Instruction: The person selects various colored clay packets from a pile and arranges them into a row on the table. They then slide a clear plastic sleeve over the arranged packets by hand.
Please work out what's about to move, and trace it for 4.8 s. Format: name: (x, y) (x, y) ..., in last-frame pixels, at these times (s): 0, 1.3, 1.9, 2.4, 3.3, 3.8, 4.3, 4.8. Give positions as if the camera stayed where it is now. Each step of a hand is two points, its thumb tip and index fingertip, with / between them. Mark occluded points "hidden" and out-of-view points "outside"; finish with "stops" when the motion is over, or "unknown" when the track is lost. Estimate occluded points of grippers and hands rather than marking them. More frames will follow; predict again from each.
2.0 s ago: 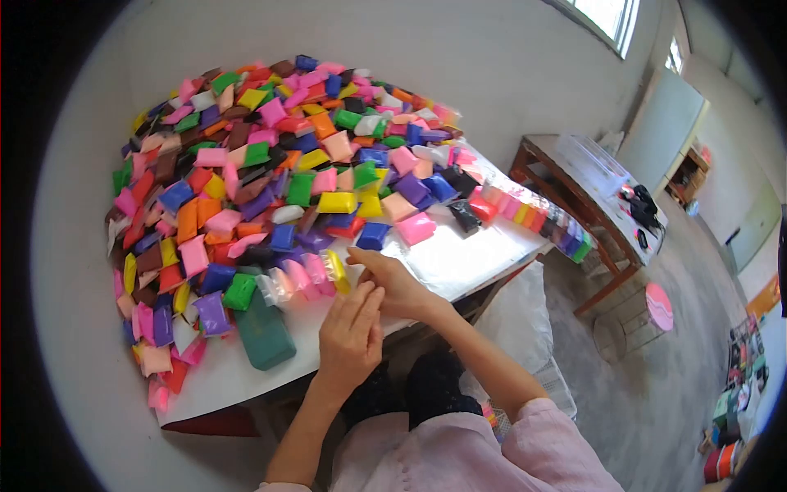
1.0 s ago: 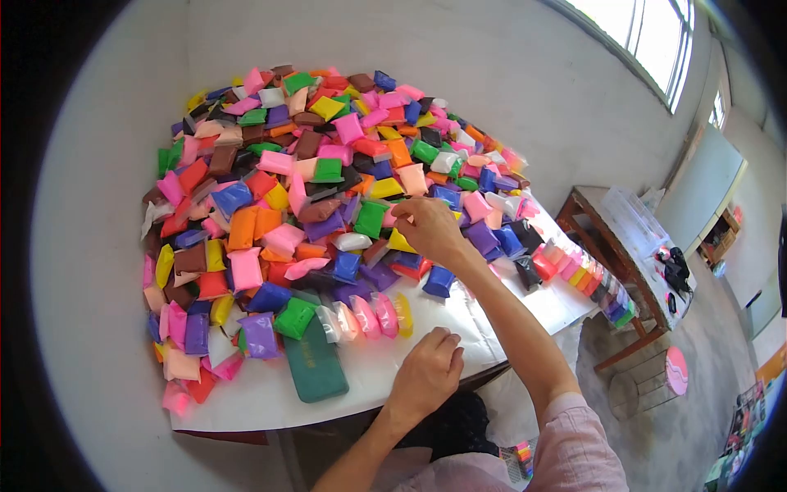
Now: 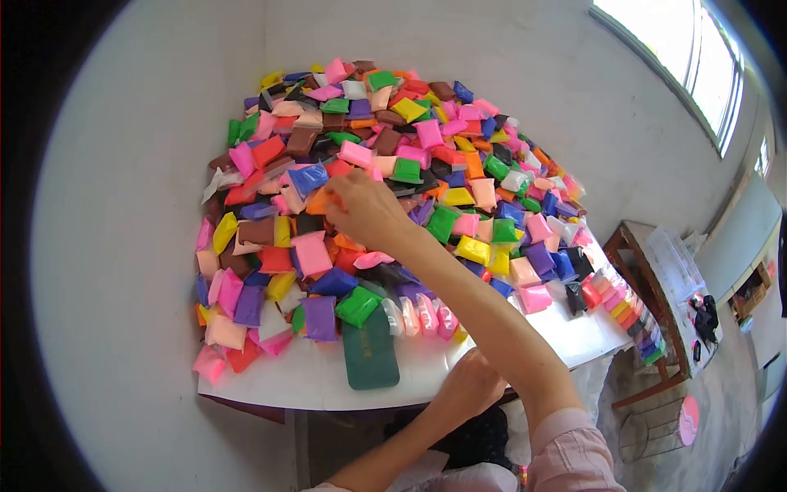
orange clay packet: (321, 202) (519, 348) (520, 351) (530, 351) (473, 313) stops
left hand: (508, 372)/(510, 359) (511, 368)/(506, 364) (510, 371)/(507, 369) (508, 374)/(514, 368) (485, 364)/(495, 343) (490, 331)/(492, 307) (497, 342)/(502, 324) (498, 366)/(506, 355)
right hand: (327, 204)/(329, 187) (523, 368)/(534, 367) (527, 373)/(535, 371) (536, 374)/(546, 358) (478, 336)/(479, 303) (493, 341)/(498, 313) (579, 269)/(582, 263) (536, 263)/(540, 252)

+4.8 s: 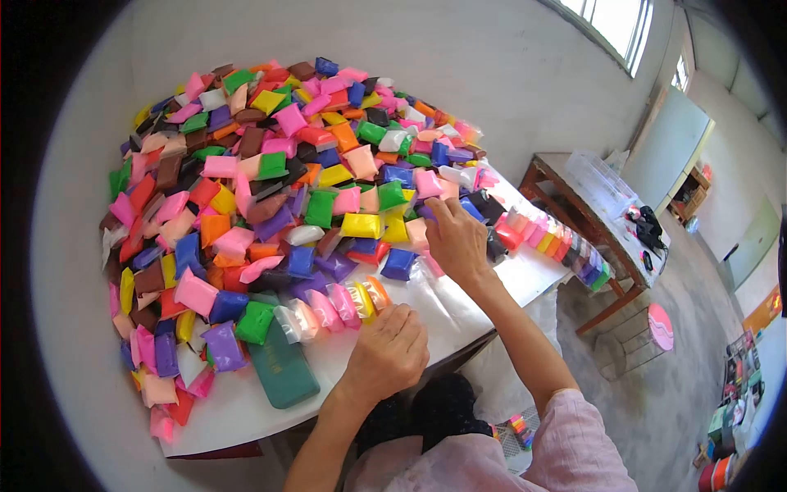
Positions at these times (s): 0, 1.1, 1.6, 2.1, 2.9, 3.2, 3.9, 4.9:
red clay packet: (368, 255) (435, 307) (437, 309) (448, 319) (389, 284) (396, 285) hidden (393, 289)
brown clay packet: (267, 207) (267, 207) (267, 207) (267, 207) (267, 207) hidden hidden (377, 216)
left hand: (416, 344)/(420, 330) (428, 343)/(429, 328) (440, 334)/(427, 332) (440, 345)/(434, 347) (337, 315)/(341, 288) (393, 291)/(397, 257) (409, 303)/(399, 273) (415, 343)/(413, 335)
right hand: (430, 220)/(432, 208) (451, 336)/(457, 329) (459, 327)/(464, 319) (459, 345)/(469, 341) (398, 302)/(390, 270) (398, 304)/(389, 269) (428, 297)/(416, 263) (397, 232)/(400, 218)

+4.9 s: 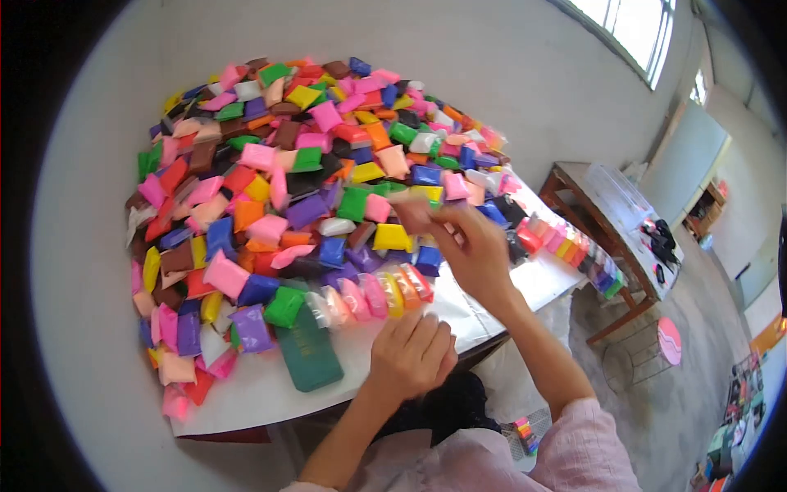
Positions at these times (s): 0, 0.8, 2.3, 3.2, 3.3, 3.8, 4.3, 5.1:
brown clay packet: (413, 212) (476, 323) (436, 273) (442, 287) stops
left hand: (442, 333)/(441, 324) (466, 344)/(461, 348) (427, 294)/(423, 244) (437, 298)/(438, 267) (444, 298)/(445, 268) (468, 311)/(480, 281) (466, 328)/(475, 307) (458, 325)/(474, 306)
right hand: (432, 227)/(435, 215) (489, 340)/(494, 333) (439, 289)/(432, 257) (443, 302)/(442, 270) (441, 304)/(441, 275) (443, 311)/(444, 279) (469, 305)/(469, 282) (453, 303)/(451, 273)

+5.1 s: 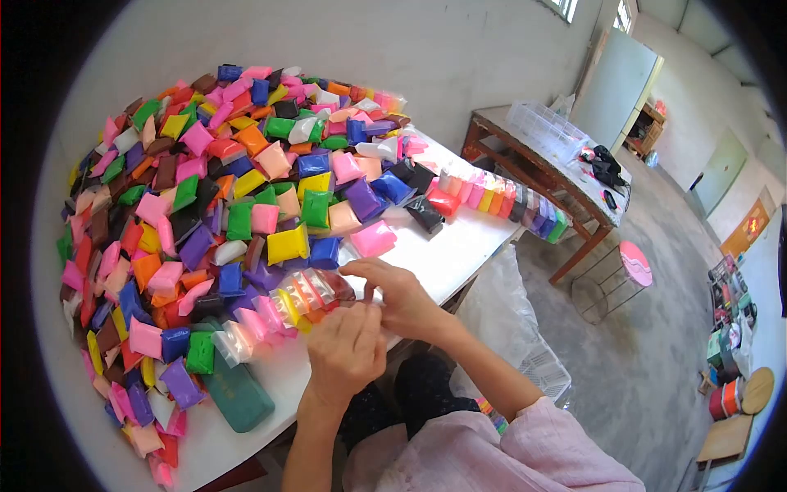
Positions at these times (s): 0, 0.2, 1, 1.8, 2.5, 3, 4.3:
brown clay packet: (338, 287) (333, 276) (369, 278) (369, 278) (369, 278) hidden hidden
black clay packet: (424, 214) (424, 214) (427, 220) (420, 270) (430, 283) (350, 285) (340, 287)
left hand: (366, 328)/(374, 305) (341, 317)/(344, 291) (373, 330)/(381, 310) (423, 294)/(413, 291) (415, 312)/(412, 314) (312, 348)/(299, 324) (332, 285)/(321, 287)
right hand: (358, 302)/(343, 272) (350, 291)/(343, 261) (423, 240)/(445, 225) (441, 282)/(444, 276) (459, 295)/(451, 296) (345, 306)/(339, 266) (352, 313)/(352, 257)

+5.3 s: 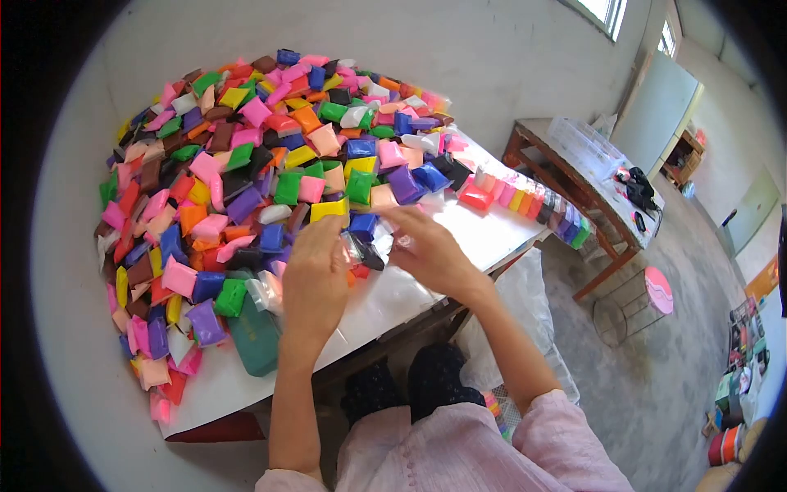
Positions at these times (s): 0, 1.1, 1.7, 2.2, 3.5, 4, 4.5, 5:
brown clay packet: hidden (433, 247) (400, 249) (393, 238) hidden (382, 248) stops
purple clay packet: (403, 184) (403, 184) (403, 184) (403, 184) (403, 184) (403, 184) (401, 183) (429, 267)
left hand: (337, 244)/(338, 220) (439, 277)/(427, 224) (397, 224)/(377, 199) (400, 242)/(390, 222) (404, 269)/(406, 246) (419, 308)/(419, 303) (418, 305)/(416, 301) (427, 304)/(413, 294)
right hand: (392, 257)/(384, 217) (432, 240)/(429, 234) (400, 261)/(396, 234) (386, 260)/(385, 239) (395, 265)/(398, 240) (417, 235)/(417, 216) (400, 184)/(415, 179) (436, 267)/(447, 256)

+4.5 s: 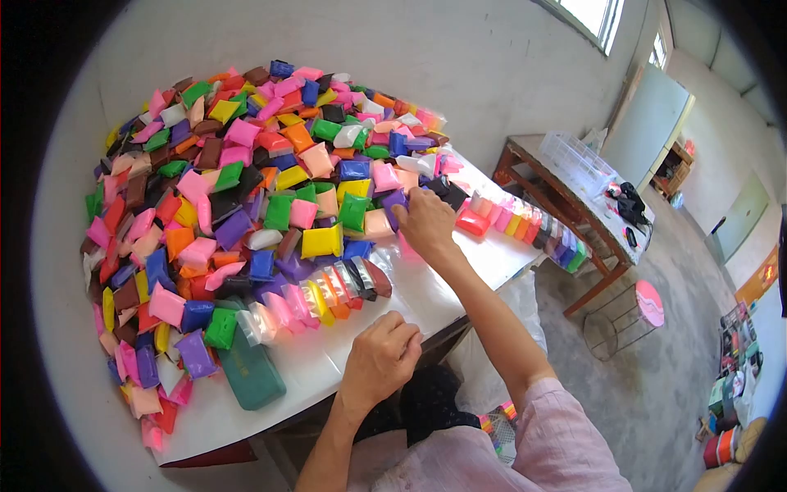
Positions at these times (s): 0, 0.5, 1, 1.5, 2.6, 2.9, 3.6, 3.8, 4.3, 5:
purple clay packet: (396, 208) (426, 299) (430, 301) (435, 307) (390, 266) stops
blue clay packet: (429, 203) (429, 203) (429, 203) (429, 203) (429, 203) (429, 203) (440, 213) (453, 277) (442, 303) (439, 304)
left hand: (416, 339)/(414, 335) (424, 337)/(410, 328) (423, 324)/(416, 319) (418, 333)/(416, 336) (388, 343)/(385, 336) (388, 343)/(385, 337) (385, 341)/(383, 334) (392, 339)/(389, 328) (428, 322)/(418, 314) (426, 323)/(421, 325)
right hand: (395, 209)/(410, 204) (434, 299)/(444, 287) (443, 318)/(451, 311) (448, 329)/(455, 328) (405, 281)/(390, 246) (410, 280)/(395, 242) (455, 218)/(461, 215) (473, 272)/(472, 266) (462, 313)/(468, 291) (455, 325)/(461, 323)

